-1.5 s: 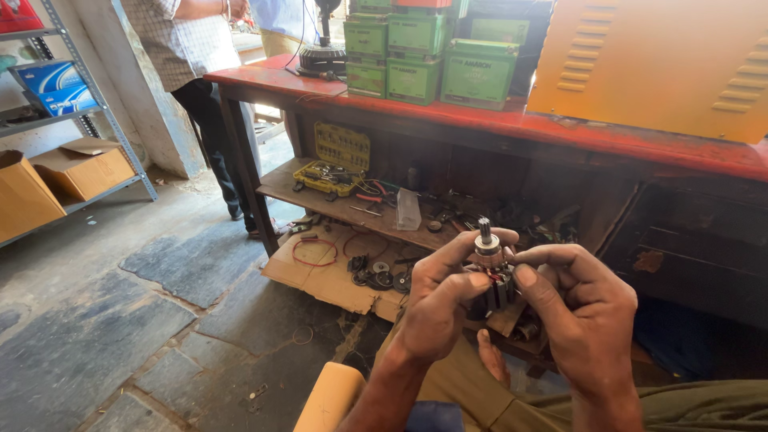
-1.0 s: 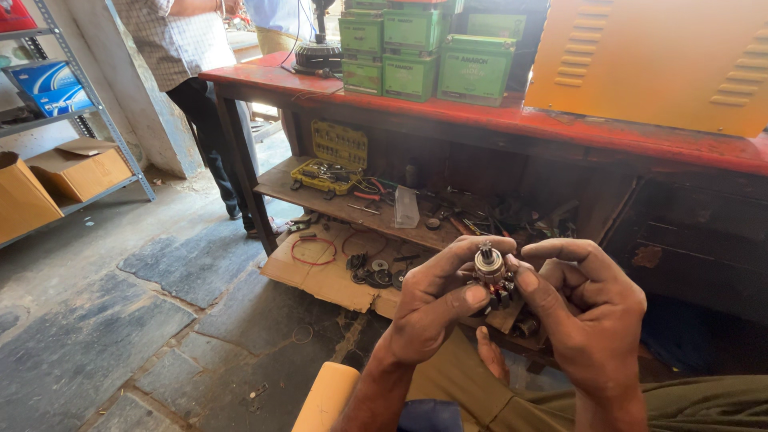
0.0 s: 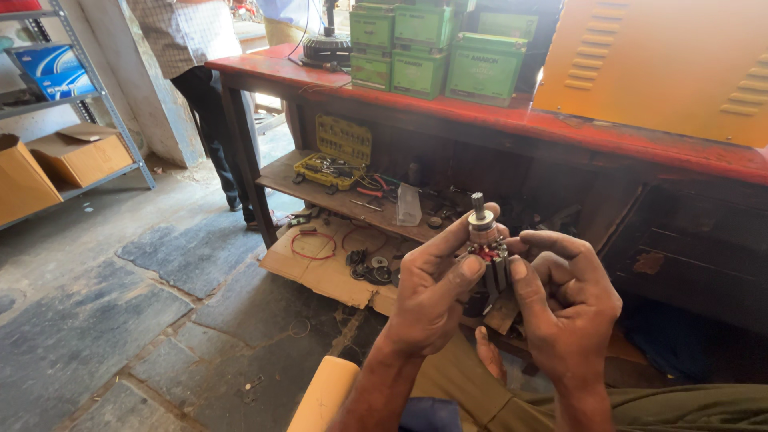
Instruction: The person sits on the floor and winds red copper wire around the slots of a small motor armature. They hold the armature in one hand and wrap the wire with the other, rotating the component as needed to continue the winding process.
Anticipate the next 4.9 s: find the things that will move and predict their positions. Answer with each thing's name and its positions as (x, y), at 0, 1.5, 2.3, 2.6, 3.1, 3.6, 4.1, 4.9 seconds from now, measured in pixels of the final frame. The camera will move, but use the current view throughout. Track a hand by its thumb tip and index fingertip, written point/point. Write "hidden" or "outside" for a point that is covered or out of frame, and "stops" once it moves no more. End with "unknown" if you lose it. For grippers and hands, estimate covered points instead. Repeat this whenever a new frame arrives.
small motor armature: (490, 258) (452, 223) (465, 230) (463, 229) (462, 230) (469, 232) (466, 232) (469, 238)
red copper wire strand: (504, 247) (476, 258) (475, 272) (482, 269) (490, 269) (507, 267) (499, 275) (477, 290)
left hand: (476, 259)/(489, 209) (429, 219)/(454, 203) (445, 226)/(464, 206) (440, 225)/(463, 204) (427, 221)/(470, 211) (431, 220)/(485, 212) (427, 219)/(475, 211) (450, 230)/(468, 211)
right hand: (518, 259)/(529, 237) (486, 277)/(486, 265) (481, 294)/(482, 276) (488, 296)/(491, 276) (503, 296)/(502, 278) (532, 296)/(531, 280) (513, 307)/(511, 289) (487, 314)/(485, 298)

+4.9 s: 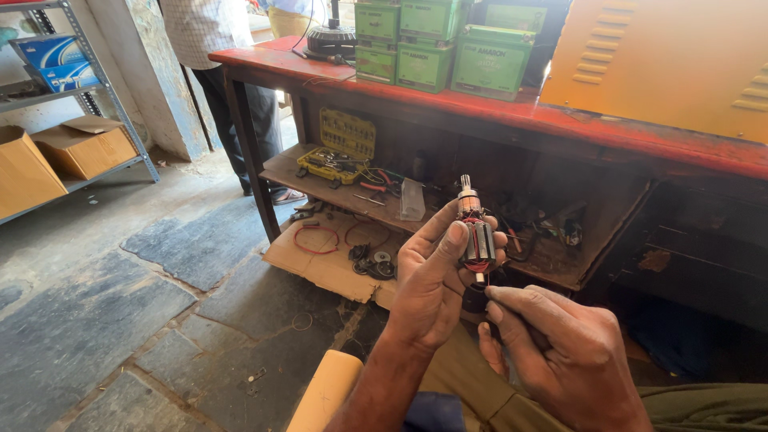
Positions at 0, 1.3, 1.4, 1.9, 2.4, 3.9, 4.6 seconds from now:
small motor armature: (474, 233) (487, 243) (494, 245) (502, 249) (521, 264) (521, 271) (527, 269)
red copper wire strand: (482, 286) (529, 267) (546, 257) (521, 258) (561, 256) (572, 263) (575, 280)
left hand: (455, 224)/(474, 205) (471, 229)/(491, 206) (477, 232)/(497, 209) (492, 249)/(501, 206) (516, 278)/(521, 223) (517, 270)/(530, 242) (521, 260)/(540, 241)
right hand: (492, 310)/(490, 294) (559, 288)/(556, 282) (578, 272)/(573, 265) (532, 274)/(532, 254) (587, 256)/(597, 252) (625, 264)/(596, 270) (632, 271)/(598, 284)

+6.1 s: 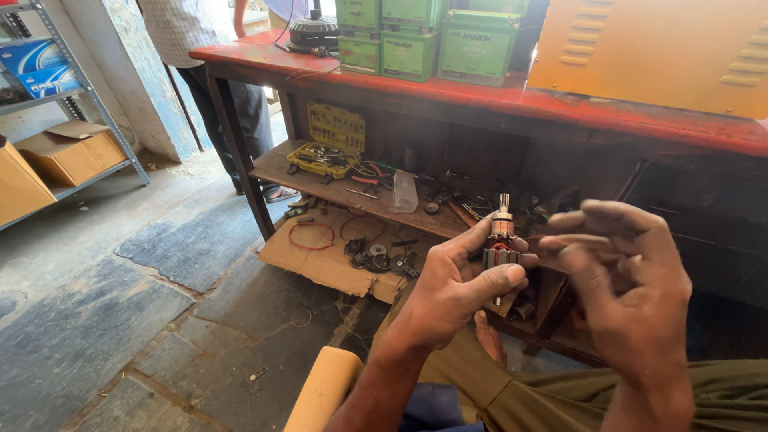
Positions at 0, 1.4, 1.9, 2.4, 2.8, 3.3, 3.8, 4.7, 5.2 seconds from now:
small motor armature: (502, 252) (501, 248) (488, 241) (499, 246) (508, 252) (516, 258) (512, 262) (462, 254) (446, 252)
red copper wire strand: (536, 239) (545, 237) (503, 282) (509, 262) (513, 248) (530, 244) (527, 248) (479, 251) (463, 251)
left hand: (517, 270)/(520, 230) (493, 242)/(498, 205) (476, 232)/(482, 192) (492, 242)/(497, 201) (498, 252)/(504, 203) (491, 248)/(516, 206) (488, 253)/(519, 211) (440, 234)/(476, 209) (424, 232)/(458, 203)
right hand: (570, 249)/(588, 212) (549, 261)/(598, 204) (530, 307)/(515, 282) (530, 274)/(523, 252) (523, 252)/(533, 237) (544, 236)/(558, 233) (542, 240)/(551, 234) (494, 258)/(497, 246) (475, 262)/(476, 247)

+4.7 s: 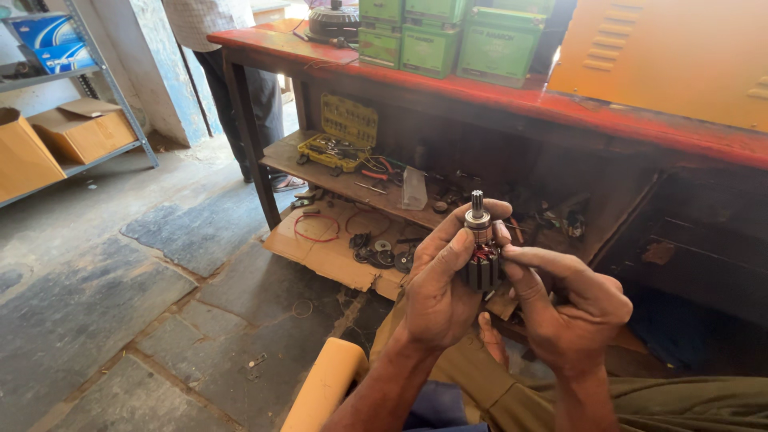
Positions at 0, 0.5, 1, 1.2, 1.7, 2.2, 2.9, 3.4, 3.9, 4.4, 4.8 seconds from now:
small motor armature: (482, 252) (466, 250) (463, 251) (458, 248) (450, 251) (418, 235) (423, 227) (444, 228) (453, 223) (464, 227) (465, 227)
red copper wire strand: (498, 251) (482, 250) (479, 252) (478, 252) (470, 253) (438, 276) (446, 268) (462, 273) (477, 267) (487, 263) (486, 264)
left hand: (462, 231)/(499, 208) (446, 228)/(482, 201) (442, 232)/(477, 205) (432, 228)/(471, 202) (422, 222)/(469, 203) (390, 205)/(422, 187) (393, 199)/(416, 179) (427, 211)/(445, 175) (442, 206)/(452, 168) (443, 203)/(475, 193) (441, 202)/(475, 197)
right hand: (513, 259)/(517, 247) (494, 262)/(496, 247) (492, 266)/(492, 254) (493, 265)/(495, 249) (487, 265)/(482, 251) (451, 298)/(447, 277) (459, 279)/(452, 274) (475, 282)/(466, 273) (494, 269)/(488, 264) (507, 267)/(495, 263) (505, 268)/(494, 262)

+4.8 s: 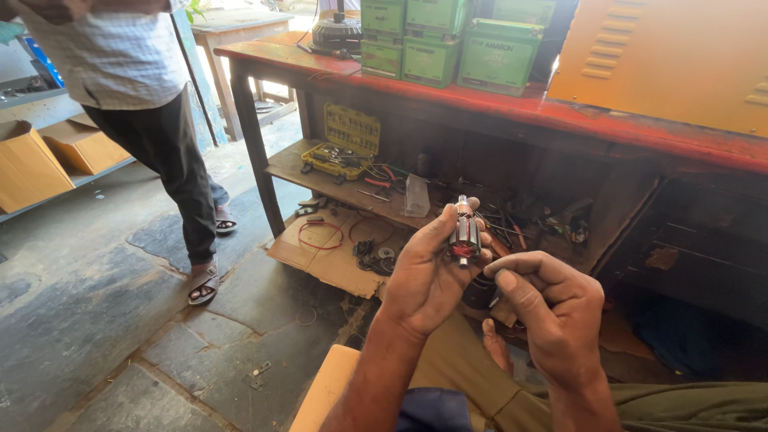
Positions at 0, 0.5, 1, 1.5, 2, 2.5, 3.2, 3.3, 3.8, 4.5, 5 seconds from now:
small motor armature: (464, 233) (480, 248) (491, 269) (487, 268) (488, 269) (489, 272) (506, 265) (505, 260) (506, 263) (509, 261) (507, 273)
red copper wire strand: (486, 269) (500, 270) (501, 265) (495, 266) hidden hidden (513, 254) (513, 253) (525, 252) stops
left hand: (441, 209)/(474, 204) (474, 217)/(486, 219) (499, 236)/(513, 248) (496, 238)/(509, 251) (490, 237)/(517, 261) (491, 242)/(527, 250) (503, 255)/(509, 206) (506, 257)/(509, 202) (520, 287)/(514, 203) (516, 284)/(521, 211) (502, 299)/(516, 255)
right hand: (504, 273)/(493, 267) (515, 269)/(512, 262) (511, 263)/(514, 252) (508, 261)/(518, 252) (501, 257)/(512, 247) (501, 261)/(512, 253) (524, 252)/(538, 246) (527, 251)/(540, 247) (533, 249)/(544, 244) (534, 250)/(542, 241) (543, 259)/(551, 245)

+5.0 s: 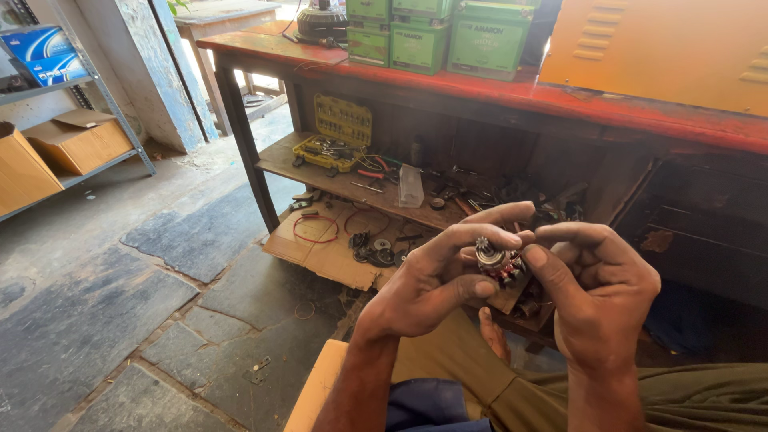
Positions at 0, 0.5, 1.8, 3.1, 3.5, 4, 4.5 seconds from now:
small motor armature: (499, 264) (478, 242) (463, 226) (490, 251) (496, 256) (497, 255) (487, 258)
red copper wire strand: (521, 244) (501, 237) (475, 252) (511, 227) (512, 247) stops
left hand: (494, 290)/(508, 245) (456, 239)/(465, 180) (465, 214)/(457, 176) (497, 252)/(494, 199) (505, 289)/(503, 198) (493, 282)/(499, 199) (480, 283)/(485, 222)
right hand: (536, 248)/(544, 232) (521, 248)/(519, 236) (483, 267)/(483, 254) (515, 239)/(534, 235) (518, 244)/(532, 240) (531, 235)/(541, 233) (528, 244)/(537, 238)

